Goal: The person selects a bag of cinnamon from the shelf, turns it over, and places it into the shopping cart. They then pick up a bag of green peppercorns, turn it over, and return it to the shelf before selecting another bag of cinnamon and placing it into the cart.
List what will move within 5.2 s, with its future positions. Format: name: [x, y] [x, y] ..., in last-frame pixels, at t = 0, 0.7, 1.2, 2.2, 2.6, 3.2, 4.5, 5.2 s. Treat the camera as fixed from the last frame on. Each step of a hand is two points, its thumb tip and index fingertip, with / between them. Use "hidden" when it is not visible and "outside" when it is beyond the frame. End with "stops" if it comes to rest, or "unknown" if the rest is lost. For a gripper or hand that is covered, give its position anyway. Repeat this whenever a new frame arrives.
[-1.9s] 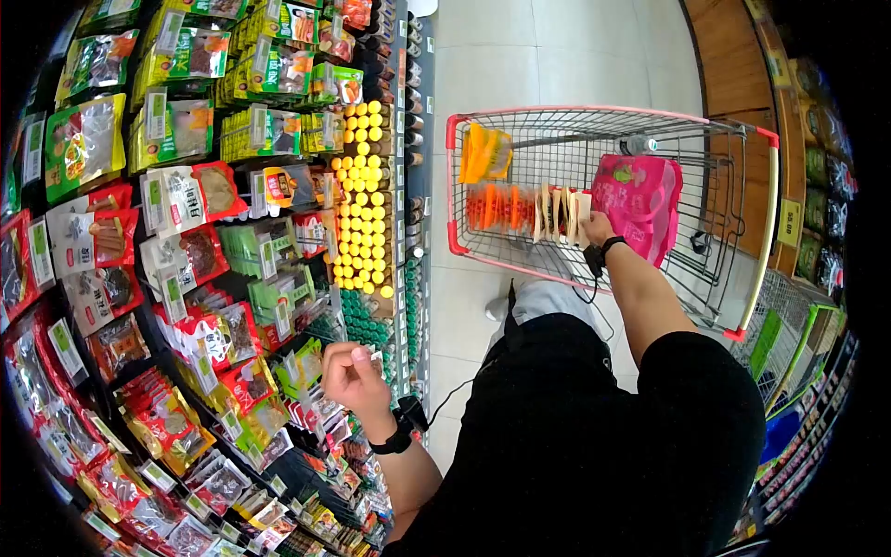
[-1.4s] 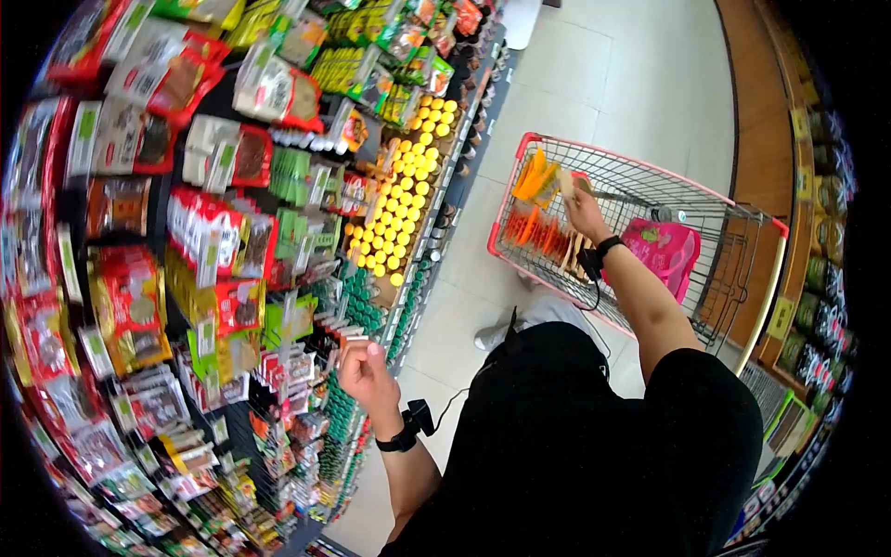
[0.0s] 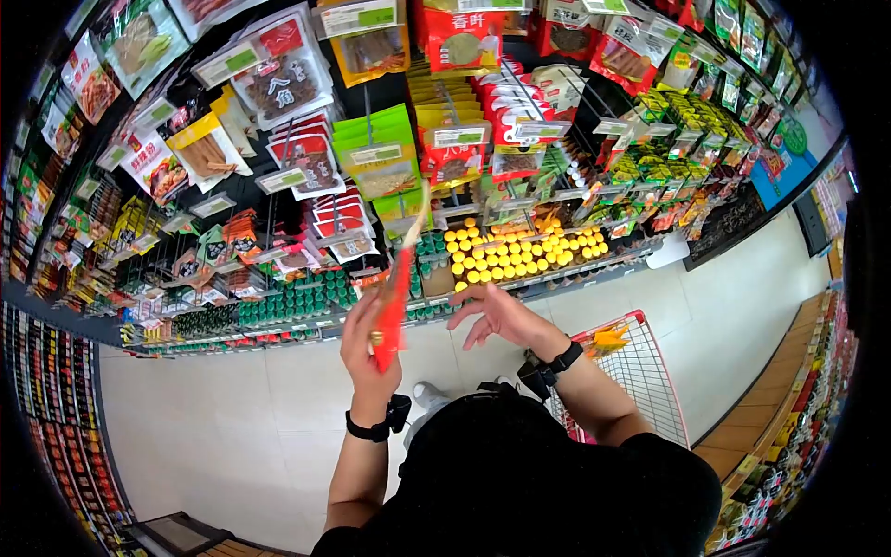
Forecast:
white and red green peppercorn bag: [400, 285] [384, 304] [361, 297] [603, 215] [567, 129] [633, 76] [648, 92] [663, 88]
left hand: [397, 329]/[382, 301] [330, 330]/[341, 317] [369, 351]/[358, 325] [523, 249]/[528, 226] [549, 202]/[543, 170] [559, 175]/[555, 163] [541, 185]/[537, 176] [534, 188]/[533, 180]
right hand: [488, 277]/[454, 305] [403, 323]/[392, 308] [375, 341]/[371, 318] [585, 209]/[555, 212] [602, 135]/[600, 126] [655, 85]/[658, 83] [669, 86]/[665, 78] [682, 83]/[684, 71]

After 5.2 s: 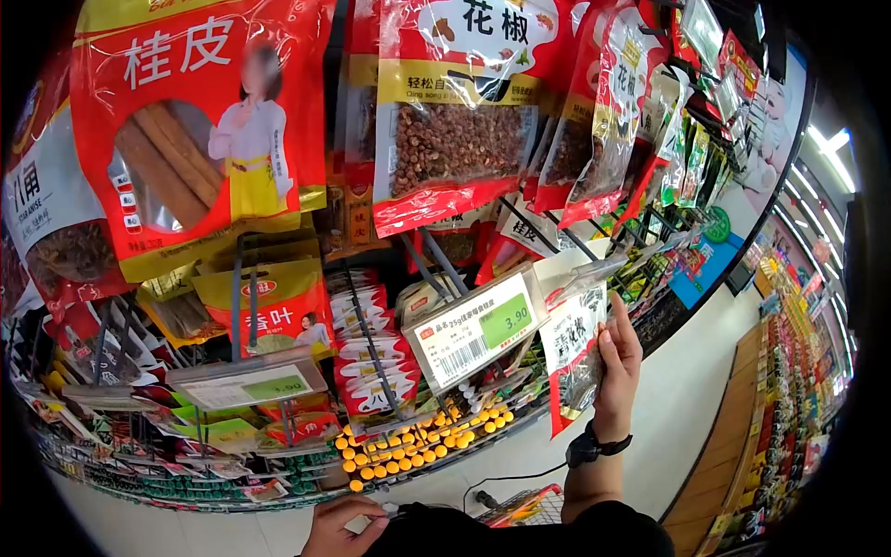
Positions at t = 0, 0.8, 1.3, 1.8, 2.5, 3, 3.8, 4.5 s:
white and red green peppercorn bag: [574, 338] [579, 353] [584, 351] [589, 347] [575, 348] [576, 349] [473, 239] [475, 222]
left hand: [383, 521]/[380, 517] [371, 513]/[368, 508] [386, 503]/[383, 500] [387, 506]/[383, 501] [384, 508]/[380, 503] [383, 506]/[380, 501] [360, 524]/[359, 518] outside
right hand: [603, 332]/[609, 298] [601, 334]/[595, 307] [610, 344]/[606, 313] [613, 340]/[610, 309] [605, 341]/[607, 312] [599, 337]/[596, 308] [509, 254]/[508, 226] [509, 230]/[508, 218]

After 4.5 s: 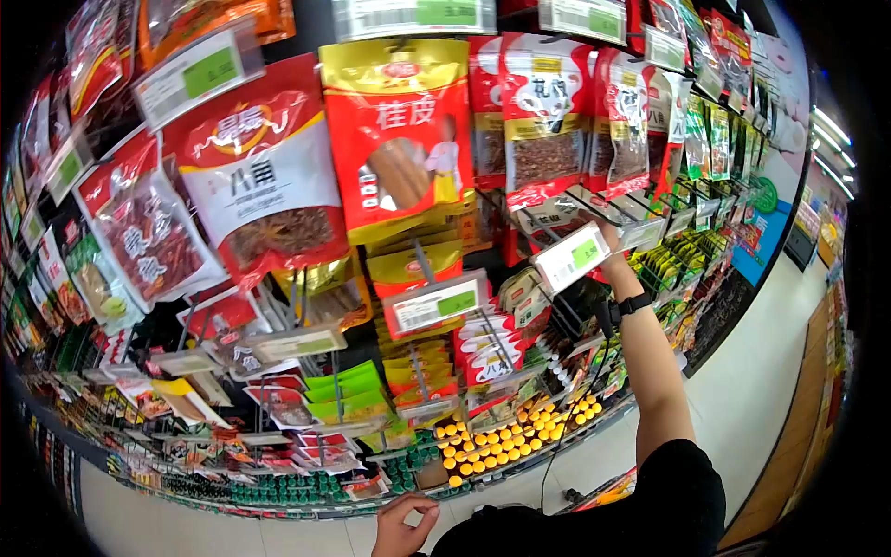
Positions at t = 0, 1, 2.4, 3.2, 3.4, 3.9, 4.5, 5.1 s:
white and red green peppercorn bag: hidden hidden outside outside outside [646, 552] outside [354, 555]
left hand: [438, 508]/[436, 504] outside outside outside outside outside outside/[390, 544] outside
right hand: [580, 222]/[578, 214] [656, 531]/[659, 519] outside/[617, 556] outside outside [656, 542]/[659, 547] outside outside

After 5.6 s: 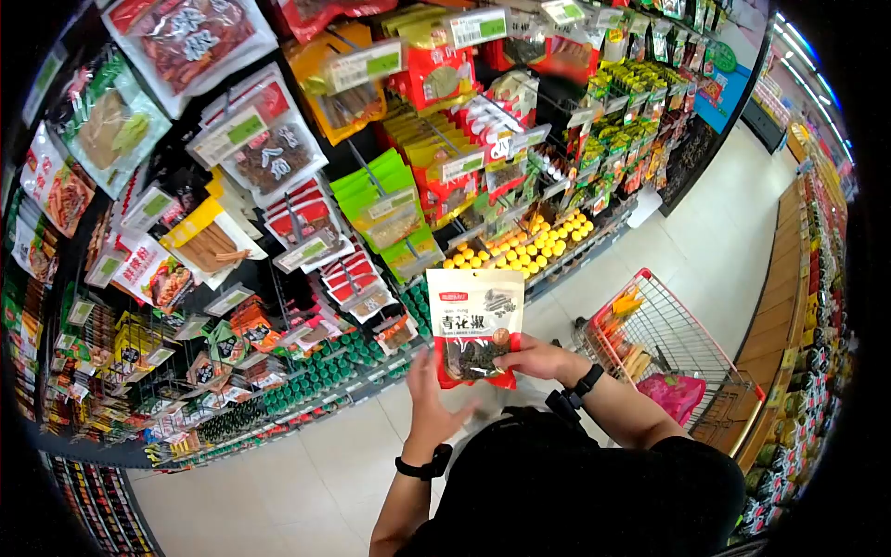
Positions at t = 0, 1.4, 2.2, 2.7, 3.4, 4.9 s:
white and red green peppercorn bag: [475, 327] [558, 140] [590, 79] [605, 81] [548, 47] [527, 40]
left hand: [475, 391]/[443, 352] [532, 243]/[528, 237] [541, 230]/[537, 227] [516, 230]/[510, 227] [468, 260]/[464, 258] [621, 310]/[619, 307]
right hand: [495, 365]/[478, 348] [595, 151]/[584, 140] [613, 84]/[601, 77] [621, 76]/[620, 70] [580, 56]/[580, 50] [697, 282]/[696, 286]

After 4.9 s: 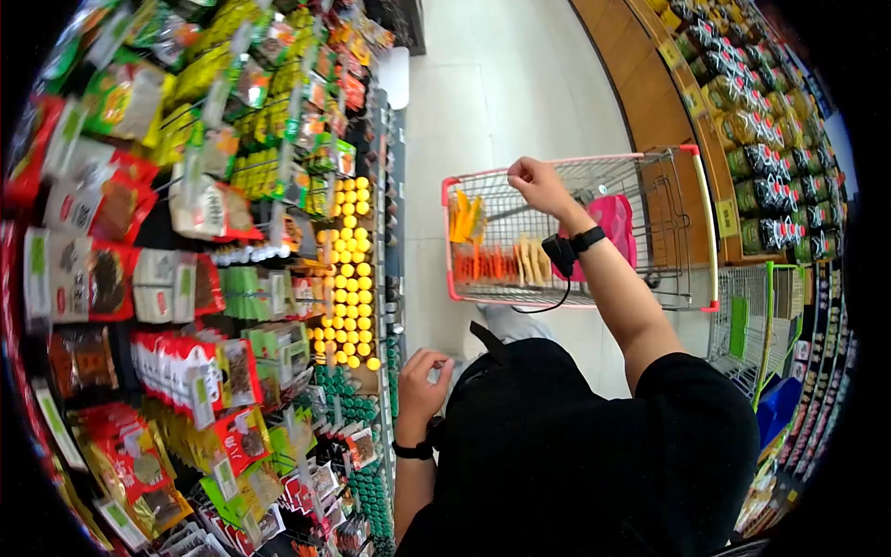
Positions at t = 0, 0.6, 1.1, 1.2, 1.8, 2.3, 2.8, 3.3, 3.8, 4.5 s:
white and red green peppercorn bag: [543, 259] [545, 255] [551, 255] [553, 253] [404, 354] [364, 484] [369, 472] [374, 466] [370, 455] [379, 456]
left hand: [450, 363]/[445, 361] [506, 325]/[500, 321] [504, 337]/[498, 333] [504, 342]/[498, 338] [394, 432]/[364, 418] [372, 497]/[360, 482] [373, 491]/[369, 485] [377, 473]/[370, 471] [428, 471]/[409, 460] [399, 480]/[391, 474]
right hand: [511, 178]/[514, 178] [546, 259]/[552, 261] [554, 259]/[560, 261] [553, 255]/[559, 257] [431, 336]/[420, 341] [354, 442]/[368, 440] [384, 417]/[392, 407] [426, 409]/[424, 392] [397, 436]/[379, 434] [390, 452]/[372, 432]

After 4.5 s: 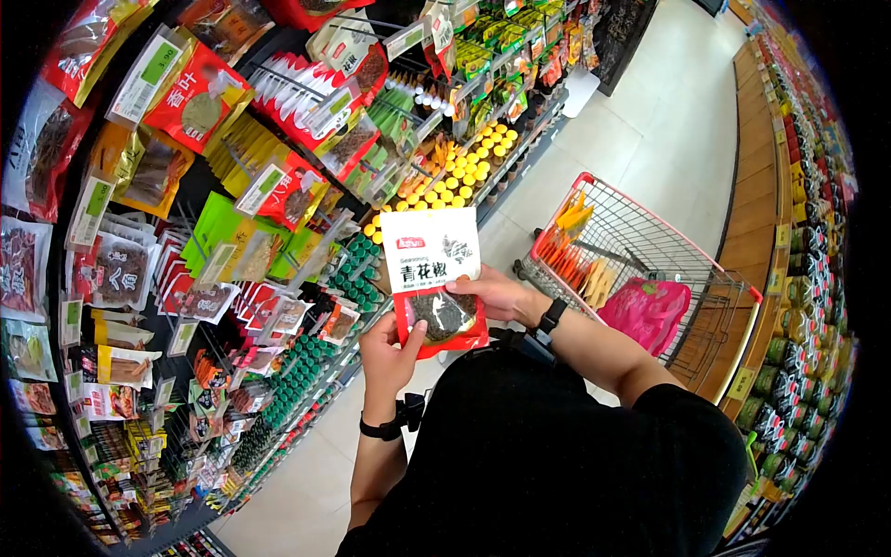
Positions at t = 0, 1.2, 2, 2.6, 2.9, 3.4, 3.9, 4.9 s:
white and red green peppercorn bag: [434, 281] [376, 310] [360, 203] [401, 4] outside outside outside outside
left hand: [422, 324]/[416, 316] [394, 347]/[387, 331] [340, 368]/[347, 366] [351, 283]/[351, 280] [359, 234]/[358, 233] [365, 210]/[366, 210] [356, 198]/[357, 198] [361, 195]/[361, 192]
right hand: [447, 285]/[433, 266] [417, 338]/[405, 323] [369, 200]/[369, 194] outside outside outside outside outside

